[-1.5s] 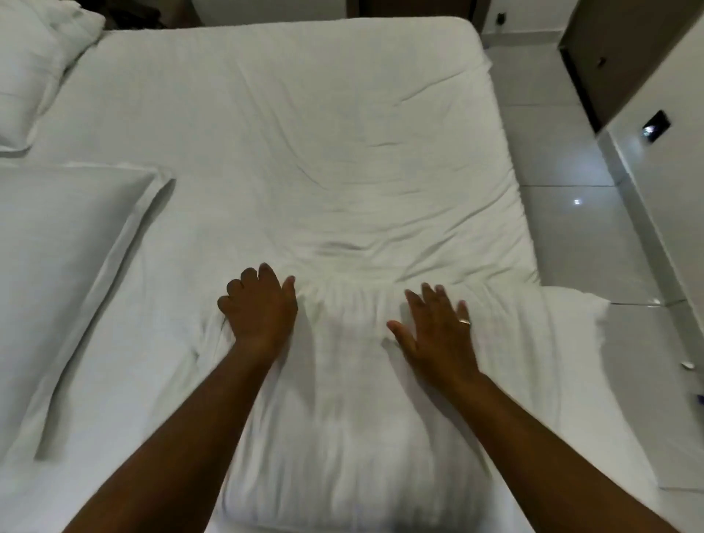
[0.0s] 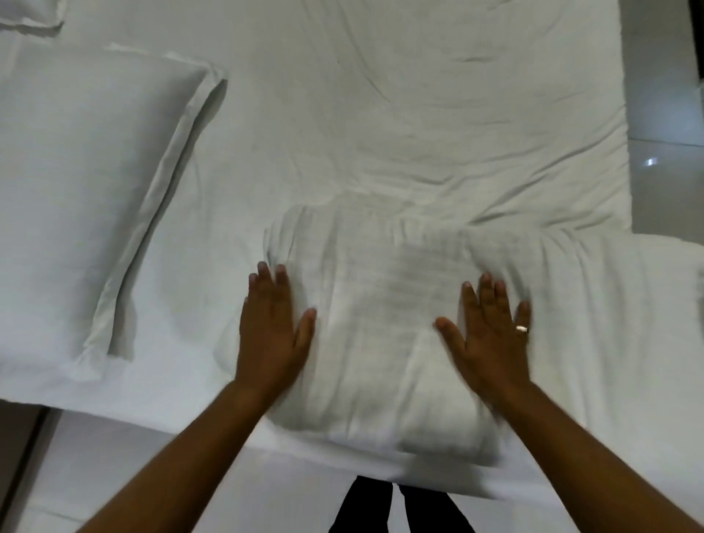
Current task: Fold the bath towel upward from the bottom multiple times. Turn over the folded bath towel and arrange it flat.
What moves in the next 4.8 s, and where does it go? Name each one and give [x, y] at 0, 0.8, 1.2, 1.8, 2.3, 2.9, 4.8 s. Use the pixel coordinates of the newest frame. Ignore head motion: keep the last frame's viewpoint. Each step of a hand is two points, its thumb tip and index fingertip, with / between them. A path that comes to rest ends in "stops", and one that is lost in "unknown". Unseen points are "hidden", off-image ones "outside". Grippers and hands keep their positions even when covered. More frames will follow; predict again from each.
folded white striped bath towel: [451, 341] [451, 341] [444, 330] [428, 329] [415, 326] [397, 325] hidden
left hand: [326, 323]/[297, 276] [602, 271]/[585, 226] [585, 274]/[557, 238] [556, 272]/[534, 236] [595, 266]/[575, 231] [518, 262]/[507, 236] unknown
right hand: [435, 324]/[461, 290] [671, 240]/[679, 260] [616, 277]/[603, 300] [628, 281]/[623, 305] [671, 249]/[678, 264] outside/[698, 285] unknown

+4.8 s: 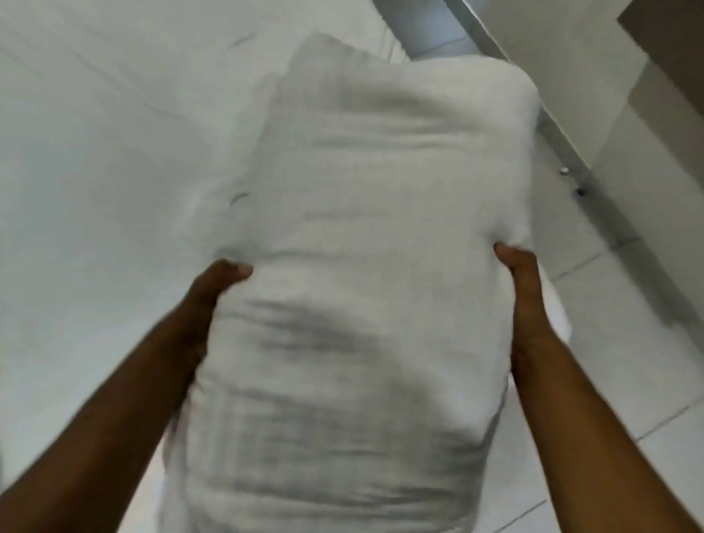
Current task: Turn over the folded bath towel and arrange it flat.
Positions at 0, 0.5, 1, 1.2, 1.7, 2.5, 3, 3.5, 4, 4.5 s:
folded white striped bath towel: hidden [339, 299] [339, 299] [339, 299] [339, 299] [329, 310] [108, 417] outside outside outside

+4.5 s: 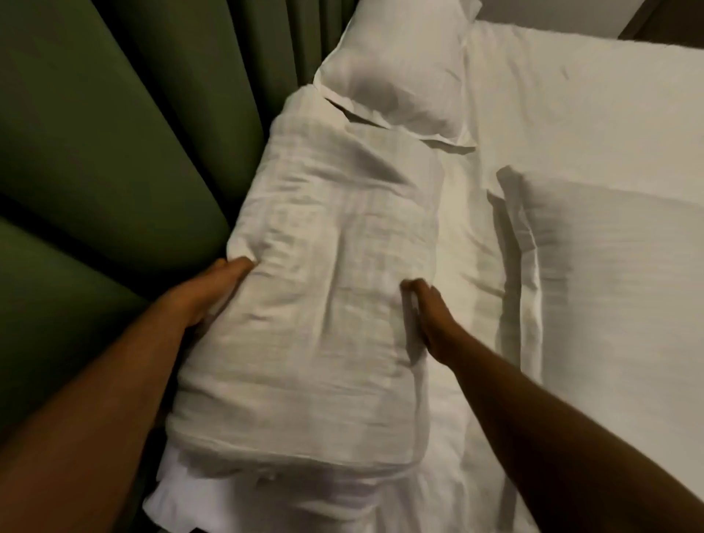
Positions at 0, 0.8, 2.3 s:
folded white striped bath towel: [319, 291] [361, 303] hidden
white pillow with flanged edge: [627, 346] [627, 346] [326, 273]
left hand: [251, 254]/[245, 269] [596, 371]/[535, 338] [253, 263]/[192, 249]
right hand: [405, 278]/[400, 282] outside [464, 347]/[469, 341]

